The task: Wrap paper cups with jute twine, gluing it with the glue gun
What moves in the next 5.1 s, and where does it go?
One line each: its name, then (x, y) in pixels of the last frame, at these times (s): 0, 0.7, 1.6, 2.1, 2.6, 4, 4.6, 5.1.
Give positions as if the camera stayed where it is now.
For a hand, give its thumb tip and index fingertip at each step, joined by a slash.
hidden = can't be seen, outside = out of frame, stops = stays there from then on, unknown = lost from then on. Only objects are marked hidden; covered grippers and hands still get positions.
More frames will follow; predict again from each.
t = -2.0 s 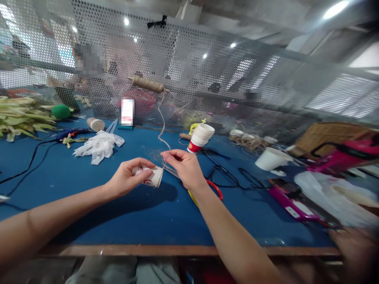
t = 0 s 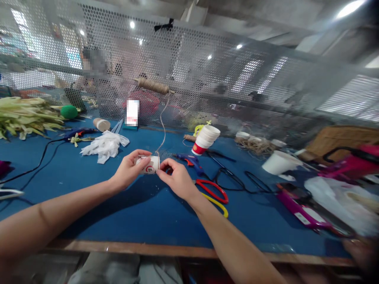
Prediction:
white paper cup: (150, 165) (150, 162) (151, 163) (151, 164) (151, 164) (156, 173) stops
left hand: (151, 158)/(151, 155) (153, 164)/(151, 154) (154, 167)/(153, 157) (154, 167)/(153, 157) (154, 167)/(153, 157) (157, 175)/(160, 159) (157, 174)/(157, 163) (151, 169)/(156, 164)
right hand: (157, 170)/(160, 172) (158, 169)/(160, 168) (161, 168)/(161, 170) (161, 169)/(161, 171) (161, 168)/(160, 170) (167, 159)/(156, 162) (181, 149)/(175, 152) (193, 163)/(193, 160)

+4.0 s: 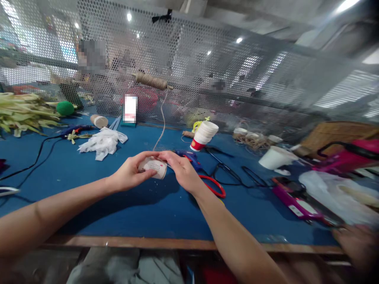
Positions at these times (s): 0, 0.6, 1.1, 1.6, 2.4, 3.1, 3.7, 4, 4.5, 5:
white paper cup: (155, 169) (155, 167) (155, 167) (156, 169) (148, 168) stops
blue hot glue gun: (193, 160) (192, 155) (191, 153) (193, 151) (184, 165) (186, 166) stops
left hand: (156, 171)/(159, 155) (156, 170)/(156, 159) (150, 165)/(154, 160) (152, 169)/(157, 164) (153, 160)/(148, 161) stops
right hand: (166, 155)/(154, 158) (179, 145)/(174, 147) (192, 159)/(191, 156) (184, 159)/(183, 162) (175, 174)/(178, 175) (176, 175)/(182, 180) stops

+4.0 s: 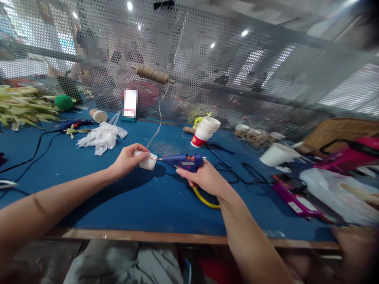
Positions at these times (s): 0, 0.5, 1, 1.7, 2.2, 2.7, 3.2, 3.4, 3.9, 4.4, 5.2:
blue hot glue gun: (186, 161) (187, 161) (188, 162) (191, 159) (191, 161) (192, 160) (191, 160) (192, 158) stops
right hand: (176, 170)/(183, 176) (177, 170)/(184, 176) (178, 170)/(184, 176) (180, 167)/(187, 175) stops

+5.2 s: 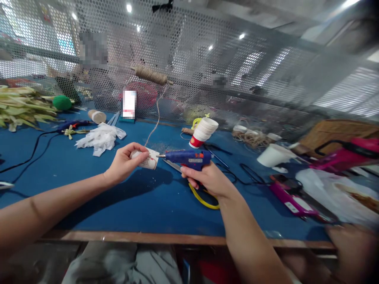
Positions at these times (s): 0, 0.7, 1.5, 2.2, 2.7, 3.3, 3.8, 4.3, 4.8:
white paper cup: (149, 159) (150, 158) (149, 158) (151, 164) (151, 167) (151, 167) (151, 165) stops
blue hot glue gun: (192, 158) (193, 155) (196, 144) (186, 150) (196, 157) stops
jute twine: (158, 123) (158, 122) (159, 120) (159, 120) (159, 123) (170, 125) (166, 124) stops
left hand: (148, 154)/(145, 153) (149, 156)/(146, 155) (148, 155)/(146, 154) (152, 162)/(150, 154) (156, 169)/(153, 144) (155, 163)/(154, 148) (154, 163)/(154, 148) stops
right hand: (180, 168)/(182, 172) (181, 166)/(185, 171) (188, 151)/(190, 153) (180, 151)/(182, 153) (155, 152)/(156, 154) (168, 146)/(168, 148) (167, 148)/(167, 149) (162, 151)/(164, 153) (162, 150)/(164, 153)

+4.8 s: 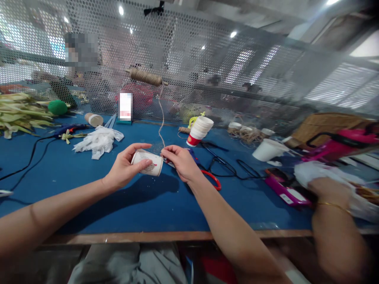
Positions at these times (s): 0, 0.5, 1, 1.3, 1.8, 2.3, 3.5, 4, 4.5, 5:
white paper cup: (148, 163) (148, 164) (148, 163) (148, 163) (148, 163) (145, 158) (147, 156) (149, 163) (151, 167) (151, 172)
left hand: (152, 161)/(150, 148) (152, 162)/(150, 148) (151, 161)/(150, 148) (151, 159)/(149, 147) (150, 159)/(149, 147) (147, 152)/(145, 144) (147, 153)/(147, 141) (152, 163)/(156, 150) (153, 168)/(158, 156) (154, 170)/(157, 163)
right hand: (160, 151)/(162, 153) (163, 148)/(164, 150) (157, 153)/(159, 155) (157, 154)/(158, 156) (157, 154)/(158, 156) (160, 153)/(160, 159) (158, 166)/(159, 167) (165, 150)/(160, 152) (160, 156)/(152, 156) (159, 143)/(156, 150)

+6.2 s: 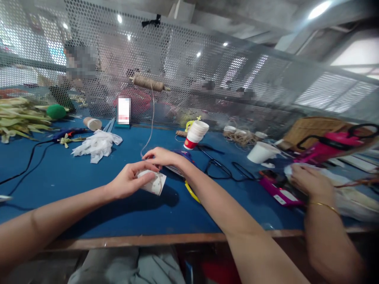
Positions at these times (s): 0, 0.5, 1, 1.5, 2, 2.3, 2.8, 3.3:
white paper cup: (152, 181) (151, 169) (144, 166) stops
blue hot glue gun: (186, 157) (184, 154) (183, 151) (177, 163) stops
jute twine: (152, 130) (130, 129) (143, 132) (142, 133) stops
left hand: (155, 174)/(158, 173) (148, 164)/(152, 160) (145, 158)/(146, 158) stops
right hand: (150, 162)/(146, 161) (187, 161)/(187, 158) (175, 161)/(173, 160) (171, 171)/(175, 178) (171, 172)/(176, 178) (171, 172)/(177, 179) (171, 173)/(179, 179) (172, 171)/(180, 179)

